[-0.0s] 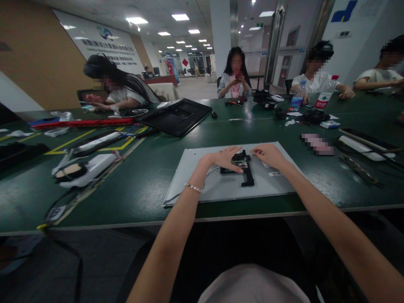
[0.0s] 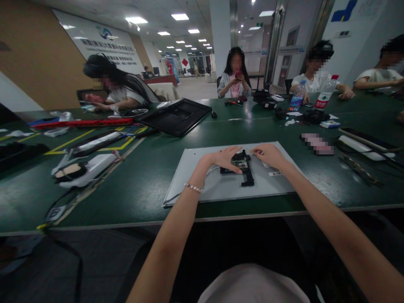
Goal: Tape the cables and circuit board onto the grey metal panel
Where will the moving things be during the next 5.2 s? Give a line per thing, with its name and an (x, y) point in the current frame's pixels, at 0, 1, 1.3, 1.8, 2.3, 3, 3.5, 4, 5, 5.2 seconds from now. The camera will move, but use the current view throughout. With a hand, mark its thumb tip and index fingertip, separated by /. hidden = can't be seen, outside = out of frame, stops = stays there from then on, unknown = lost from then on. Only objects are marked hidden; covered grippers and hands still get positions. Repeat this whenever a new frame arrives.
long white tape strip: (249, 151) (250, 150) (250, 148) (247, 149) (249, 149) (250, 150) (253, 163) (251, 170) stops
left hand: (240, 173)/(242, 147) (238, 170)/(241, 151) (239, 167)/(240, 146) (244, 149)/(248, 147) (242, 144)/(246, 144) (246, 148)/(248, 149) (245, 165)/(248, 163) (247, 171)/(255, 171) (244, 175)/(255, 172) (244, 175)/(255, 165)
right hand: (256, 153)/(252, 152) (255, 151)/(250, 149) (254, 149)/(250, 147) (249, 150)/(244, 149) (255, 142)/(249, 147) (254, 149)/(249, 151) (256, 162)/(254, 161) (253, 169)/(253, 167) stops

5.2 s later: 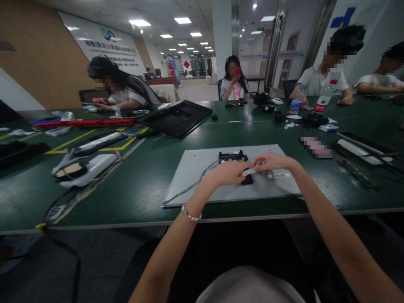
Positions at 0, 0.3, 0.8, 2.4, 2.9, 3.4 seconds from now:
grey metal panel: (232, 176) (232, 176) (231, 176) (186, 175) stops
circuit board in black bracket: (234, 162) (234, 162) (234, 162) (234, 162) (171, 160) hidden
long white tape strip: (249, 172) (251, 171) (251, 171) (201, 173) (193, 164) hidden
left hand: (243, 177)/(255, 167) (230, 180)/(234, 167) (227, 197)/(231, 188) (194, 176)/(197, 172) (186, 163)/(188, 165) unknown
right hand: (254, 170)/(254, 169) (268, 162)/(265, 160) (276, 194)/(274, 177) (214, 198)/(218, 180) unknown

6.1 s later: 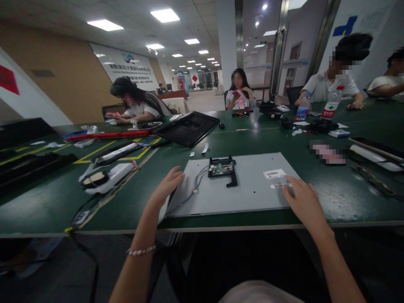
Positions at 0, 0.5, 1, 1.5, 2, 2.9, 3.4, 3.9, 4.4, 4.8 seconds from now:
grey metal panel: (230, 183) (244, 184) stops
circuit board in black bracket: (222, 169) (222, 169) (231, 168) (244, 174) stops
short white tape piece: (192, 154) (192, 154) (192, 154) (192, 154) (192, 154) (192, 154) (193, 154) (196, 146) (227, 165) (230, 167)
left hand: (186, 175)/(183, 168) (208, 173)/(200, 164) (225, 177)/(227, 159) (238, 185)/(238, 166) (241, 186)/(240, 167) unknown
right hand: (285, 188)/(284, 178) (277, 195)/(274, 181) stops

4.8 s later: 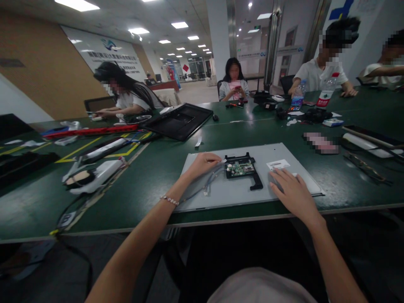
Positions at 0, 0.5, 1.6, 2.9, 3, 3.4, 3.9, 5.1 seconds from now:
long white tape strip: (198, 142) (198, 142) (199, 142) (263, 172) (261, 172) (257, 176) (254, 177) (258, 177)
left hand: (219, 161)/(223, 162) (220, 164)/(225, 165) (197, 149)/(200, 144) (253, 175)/(261, 176) (252, 177)/(260, 176) (246, 183)/(254, 184) (247, 181)/(253, 178) (259, 189)/(262, 177)
right hand: (273, 185)/(270, 174) (273, 185)/(270, 174) (272, 184)/(269, 174) (271, 176)/(261, 174) (270, 176)/(262, 173) (266, 180)/(258, 176) (260, 187)/(252, 179) (264, 191)/(254, 179)

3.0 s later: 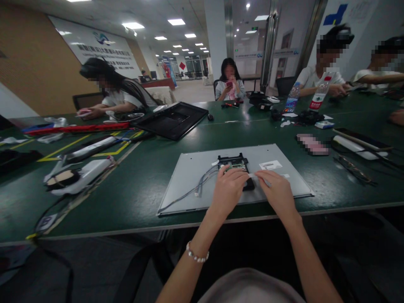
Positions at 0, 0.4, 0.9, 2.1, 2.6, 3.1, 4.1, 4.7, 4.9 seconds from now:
grey metal panel: (231, 179) (231, 179) (231, 179) (231, 179) (231, 179) (231, 179) (231, 179) (209, 178) (202, 178)
long white tape strip: (252, 174) (249, 179) (245, 180) (249, 180) (249, 179) (249, 179) (213, 181) stops
left hand: (243, 179)/(252, 179) (238, 185)/(246, 186) (239, 183)/(245, 180) (251, 191)/(254, 179) (252, 192)/(253, 180) (252, 192)/(254, 179) (251, 190)/(250, 176) stops
right hand: (262, 178)/(254, 175) (258, 182)/(250, 178) (252, 189)/(244, 181) (256, 193)/(247, 181) (258, 192)/(251, 179) (258, 191)/(252, 179) (284, 189)/(282, 177) (257, 197)/(256, 181) (253, 196)/(249, 181)

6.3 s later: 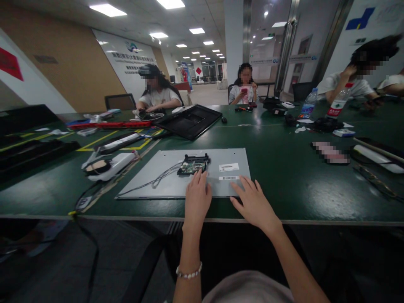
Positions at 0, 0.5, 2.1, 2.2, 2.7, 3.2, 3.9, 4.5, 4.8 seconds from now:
grey metal panel: (193, 174) (193, 174) (193, 174) (193, 174) (193, 174) (193, 174) (193, 174) (195, 175) (202, 176)
circuit board in black bracket: (193, 166) (190, 162) (181, 158) stops
long white tape strip: (209, 175) (204, 169) (189, 146) stops
short white tape piece: (181, 161) hidden (167, 157) (168, 157) (171, 154) (171, 152) (175, 151) (178, 149) (178, 149)
left hand: (207, 184)/(208, 172) (200, 176)/(204, 168) (163, 159)/(166, 155) (166, 160)/(169, 156) (170, 158)/(171, 157) (171, 151)/(170, 150) (166, 151)/(165, 151) (159, 157)/(159, 157) (163, 156)/(165, 157)

